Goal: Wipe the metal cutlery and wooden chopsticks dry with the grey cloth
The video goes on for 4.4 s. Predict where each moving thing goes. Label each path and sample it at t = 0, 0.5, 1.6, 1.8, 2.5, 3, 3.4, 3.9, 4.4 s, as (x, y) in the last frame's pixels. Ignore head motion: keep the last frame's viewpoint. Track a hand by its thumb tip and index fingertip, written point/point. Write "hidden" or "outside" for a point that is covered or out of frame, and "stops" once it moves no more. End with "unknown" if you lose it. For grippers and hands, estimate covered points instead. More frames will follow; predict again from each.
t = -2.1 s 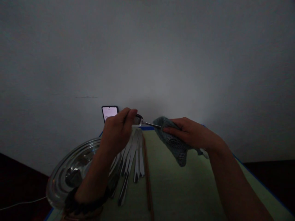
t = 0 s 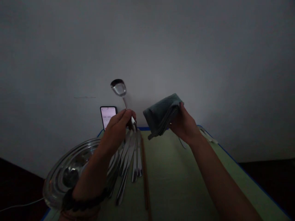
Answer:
metal spoon: (126, 104) (153, 124) (149, 127) (147, 129) (147, 125) (143, 127) (149, 126) (146, 121) (148, 126)
grey cloth: (162, 115) (165, 118) (161, 122) (160, 129) (162, 117) (158, 130) (163, 122) (186, 105) (161, 126)
left hand: (133, 111)/(137, 120) (149, 129)/(145, 141) (147, 131)/(140, 143) (142, 130)/(138, 141) (143, 128)/(141, 131) (145, 129)/(144, 133) (143, 127)/(142, 132) (139, 125)/(138, 129) (142, 128)/(140, 131)
right hand: (179, 102)/(164, 107) (179, 107)/(166, 107) (163, 114)/(164, 125) (161, 130)/(157, 130) (170, 110)/(154, 109) (155, 123)/(160, 129) (165, 113)/(159, 115) (192, 97)/(175, 95) (159, 114)/(158, 122)

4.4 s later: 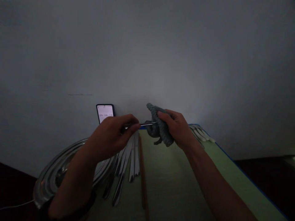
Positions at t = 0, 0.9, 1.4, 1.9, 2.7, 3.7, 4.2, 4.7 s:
metal spoon: (146, 125) (151, 119) (151, 120) (148, 122) (173, 120) (178, 133) hidden hidden
grey cloth: (159, 125) (161, 112) (162, 138) (163, 159) stops
left hand: (139, 127)/(137, 130) (147, 124)/(143, 132) (141, 125)/(135, 133) (146, 128)/(144, 134) (169, 146)/(167, 130) (164, 156)/(162, 150) (164, 157)/(161, 151) (163, 158)/(161, 153)
right hand: (158, 112)/(157, 121) (161, 107)/(161, 100) unknown

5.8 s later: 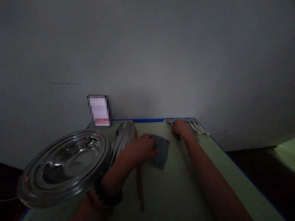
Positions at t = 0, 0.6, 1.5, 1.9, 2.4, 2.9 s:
grey cloth: (158, 151) (152, 151) (150, 158) (146, 156) (151, 149) (152, 148)
left hand: (158, 151)/(155, 148) (146, 142)/(145, 136) (137, 145)/(135, 144) (138, 145)/(134, 143) (142, 145)/(136, 143) (143, 143)/(140, 138)
right hand: (175, 127)/(174, 125) (166, 126)/(168, 122) (153, 150)/(151, 144) (155, 176)/(146, 155) (158, 156)/(155, 151) (159, 154)/(156, 149)

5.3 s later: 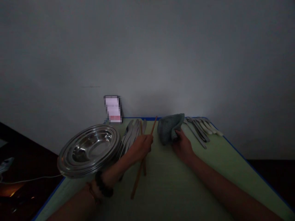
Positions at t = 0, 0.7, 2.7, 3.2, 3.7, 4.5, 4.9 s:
grey cloth: (170, 128) (161, 123) (172, 130) (171, 130) (168, 132) stops
wooden chopstick: hidden (132, 157) (161, 145) (162, 143) (164, 140) (164, 145) (164, 146)
right hand: (175, 131)/(172, 129) (168, 125)/(161, 126) (170, 124)/(169, 126) (169, 123)/(169, 127) (171, 122)/(165, 129) (169, 121)/(165, 126) (166, 122)/(163, 127)

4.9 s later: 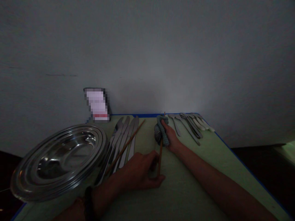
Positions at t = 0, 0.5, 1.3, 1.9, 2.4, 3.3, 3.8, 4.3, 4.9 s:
grey cloth: (161, 130) (164, 130) (164, 129) (157, 132) (154, 135) stops
wooden chopstick: (161, 149) (160, 149) (160, 149) (160, 143) (156, 135) (155, 138) (157, 139) (159, 147) (157, 144)
left hand: (162, 180)/(158, 165) (159, 188)/(152, 187) (161, 182)/(153, 184) (163, 178)/(166, 169) (158, 164)/(161, 164) (161, 169)/(166, 167) (158, 161)/(163, 157) (163, 177)/(166, 175) (164, 171)/(167, 170)
right hand: (161, 120)/(157, 125) (165, 117)/(161, 124) (167, 118)/(161, 123) (156, 123)/(153, 130) (151, 127)/(150, 132) (149, 128)/(149, 134) (151, 125)/(150, 133) stops

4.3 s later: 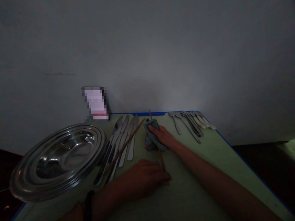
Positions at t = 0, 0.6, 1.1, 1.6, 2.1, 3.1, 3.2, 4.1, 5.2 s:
grey cloth: (153, 135) (154, 134) (154, 133) (168, 125) (160, 131) (167, 99) (163, 99) (157, 103) (150, 100)
wooden chopstick: (159, 146) (157, 143) (156, 134) (160, 146) (155, 149) (155, 114) (149, 114) (149, 120) (139, 107)
left hand: (163, 176)/(166, 174) (163, 170)/(167, 169) (158, 164)/(156, 163) (159, 172)/(156, 174) (159, 166)/(155, 171) (152, 155)/(159, 145) (135, 148)/(146, 135) (108, 146)/(104, 140) (124, 127)/(124, 133)
right hand: (149, 125)/(150, 133) (149, 124)/(150, 132) (151, 123)/(149, 129) (167, 115)/(165, 119) (159, 121)/(156, 125) (173, 77)/(166, 81) (168, 81)/(161, 85) (159, 86)/(151, 90) (160, 87)/(153, 85)

